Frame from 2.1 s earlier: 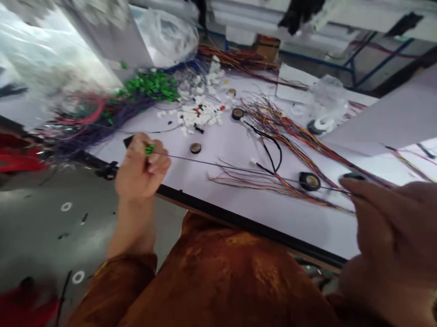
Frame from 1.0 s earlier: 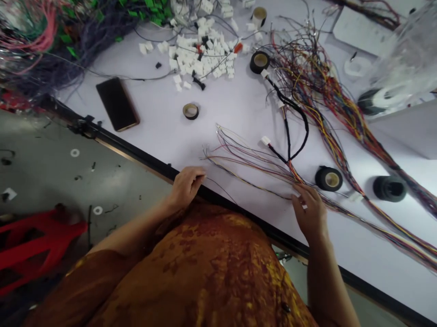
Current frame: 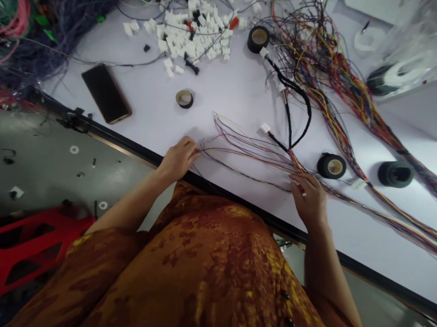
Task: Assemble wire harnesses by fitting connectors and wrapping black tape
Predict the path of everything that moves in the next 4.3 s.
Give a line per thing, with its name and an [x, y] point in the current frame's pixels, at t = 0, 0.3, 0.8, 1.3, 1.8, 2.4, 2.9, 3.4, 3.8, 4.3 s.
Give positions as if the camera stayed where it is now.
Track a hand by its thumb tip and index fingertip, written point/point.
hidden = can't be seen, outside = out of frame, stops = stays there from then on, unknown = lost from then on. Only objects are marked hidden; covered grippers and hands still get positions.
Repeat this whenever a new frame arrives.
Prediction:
green connector with thin dark wire: [191, 160] [181, 148] [175, 134] [246, 177] [223, 163] [213, 103] [216, 97] [219, 101] [222, 106] [224, 108]
multicolored wire harness with black taped branches: [290, 152] [291, 152] [299, 152] [295, 151] [300, 142] [292, 139] [291, 133] stops
left hand: [199, 154]/[200, 152] [196, 145]/[196, 144] [192, 132]/[192, 127] [257, 159]/[270, 155] [227, 145]/[230, 142] [221, 80]/[220, 100] [216, 89]/[217, 91] [222, 91]/[216, 103] [226, 96]/[218, 107] [226, 99]/[219, 106]
right hand: [293, 184]/[288, 177] [296, 180]/[288, 175] [309, 170]/[308, 176] [280, 147]/[275, 146] [284, 122]/[285, 126] [236, 95]/[237, 107] [230, 97]/[229, 101] [227, 106]/[227, 112] [226, 111]/[227, 116] [229, 109]/[229, 115]

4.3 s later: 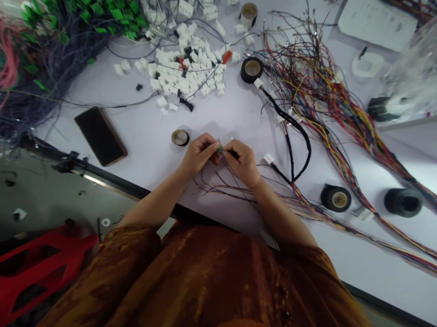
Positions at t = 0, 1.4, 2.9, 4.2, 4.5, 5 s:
green connector with thin dark wire: [220, 150] [218, 147] [216, 149] [213, 159] [213, 156] [211, 156]
black tape roll: [337, 198] [337, 198] [337, 198] [247, 157] [228, 178] [236, 184]
multicolored wire harness with black taped branches: [292, 183] [294, 184] [295, 189] [297, 211] [294, 208] [298, 210]
left hand: [221, 143]/[215, 148] [220, 141]/[217, 146] [224, 158]/[223, 150] [226, 164]/[224, 159] [226, 159]/[222, 163] [221, 157]/[217, 162]
right hand: [225, 151]/[225, 157] [226, 148]/[227, 156] [228, 158]/[229, 163] [259, 148]/[252, 141] [221, 200]/[219, 181] [238, 198]/[238, 180]

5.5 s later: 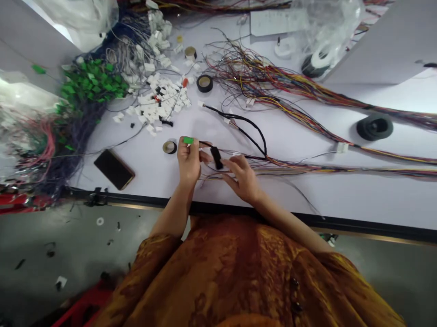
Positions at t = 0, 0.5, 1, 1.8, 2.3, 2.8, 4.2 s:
green connector with thin dark wire: [188, 141] [199, 145] [199, 144] [200, 141] [201, 144] [204, 141] [262, 206]
black tape roll: [216, 158] [242, 145] [239, 150] [259, 151] [255, 158] [253, 161] hidden
multicolored wire harness with black taped branches: [266, 158] [267, 158] [273, 161] [270, 159] [278, 161] [278, 163] [279, 169]
left hand: [199, 138]/[196, 144] [219, 154]/[215, 141] [228, 158]/[229, 157] [230, 158]/[225, 149] [247, 159]/[248, 159] [251, 159]/[251, 161] [274, 171]/[272, 170]
right hand: [223, 169]/[223, 154] [244, 145]/[247, 139] [234, 151]/[239, 142] [260, 147]/[258, 139] [252, 160]/[257, 146] [250, 152]/[249, 147] unknown

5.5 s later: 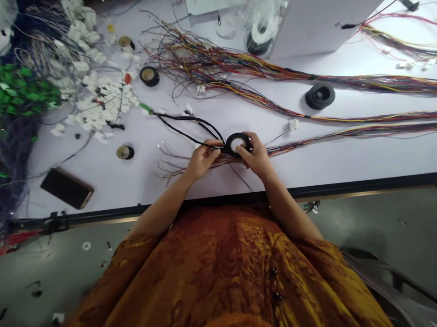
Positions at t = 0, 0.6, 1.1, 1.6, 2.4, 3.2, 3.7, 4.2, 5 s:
green connector with thin dark wire: [146, 107] [195, 26] [184, 73] [254, 25] [296, 222] [168, 105] [166, 107] [160, 109] [252, 77]
black tape roll: [238, 145] [225, 159] [244, 150] [219, 153] [222, 140] [236, 151] [248, 139] [260, 126] [260, 126]
multicolored wire harness with black taped branches: [225, 148] [231, 146] [228, 141] [231, 143] [232, 156] [227, 149] [226, 148] [226, 143] [230, 143]
left hand: [223, 151]/[222, 146] [233, 138]/[233, 143] [232, 135]/[227, 135] [231, 133]/[231, 136] [227, 162]/[233, 163] [226, 146]/[222, 147] [223, 141]/[217, 142] [213, 141]/[213, 131] [185, 130]/[184, 134]
right hand: [239, 148]/[238, 133] [226, 171]/[229, 151] [253, 144]/[246, 141] [220, 164]/[225, 146] [217, 142]/[212, 137] [230, 153]/[229, 149] [227, 146]/[228, 145] [222, 143]/[225, 149] [228, 134]/[233, 143]

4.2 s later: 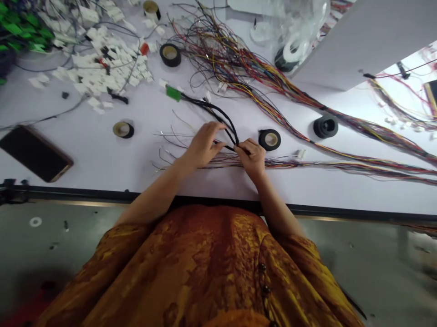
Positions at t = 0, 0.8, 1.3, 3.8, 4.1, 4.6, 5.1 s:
green connector with thin dark wire: [173, 93] [276, 92] [266, 106] [183, 96] stops
multicolored wire harness with black taped branches: [238, 148] [242, 149] [237, 151] [233, 143] [232, 141] [234, 146] [236, 147]
left hand: [225, 143]/[228, 133] [201, 124]/[199, 129] [218, 135]/[211, 138] unknown
right hand: [234, 147]/[234, 153] [242, 140]/[244, 149] [238, 142]/[240, 151] [220, 160]/[213, 159] [220, 154]/[212, 149] [257, 151]/[252, 150] [298, 156]/[301, 145]

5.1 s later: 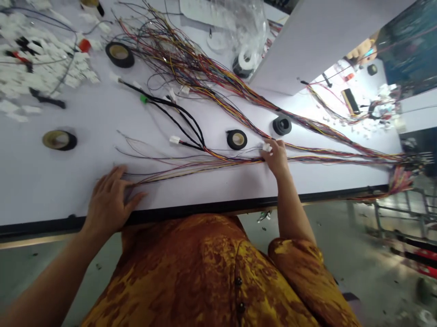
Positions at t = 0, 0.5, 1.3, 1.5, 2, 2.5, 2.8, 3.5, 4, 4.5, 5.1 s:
white connector with thin wires: [268, 148] [294, 150] [280, 91] [278, 81] [293, 100] [234, 139] [225, 143] [224, 139] [261, 112] [219, 135] [216, 145]
left hand: [141, 191]/[139, 183] [209, 159]/[212, 157] [207, 147]/[209, 146] [209, 147]/[212, 149] [213, 145]/[212, 147] [210, 144]/[214, 144] [206, 142]/[213, 142] [214, 143]/[212, 146] [210, 140]/[210, 140] [210, 140]/[213, 141] [214, 138]/[215, 140]
right hand: [263, 152]/[265, 142] [279, 154]/[292, 136] [272, 85]/[281, 71] [266, 75]/[276, 54] [291, 106]/[301, 90] [233, 138]/[232, 135] [224, 139]/[227, 139] [223, 135]/[229, 138] [268, 101]/[262, 114] [216, 132]/[221, 133] [217, 138]/[219, 145]

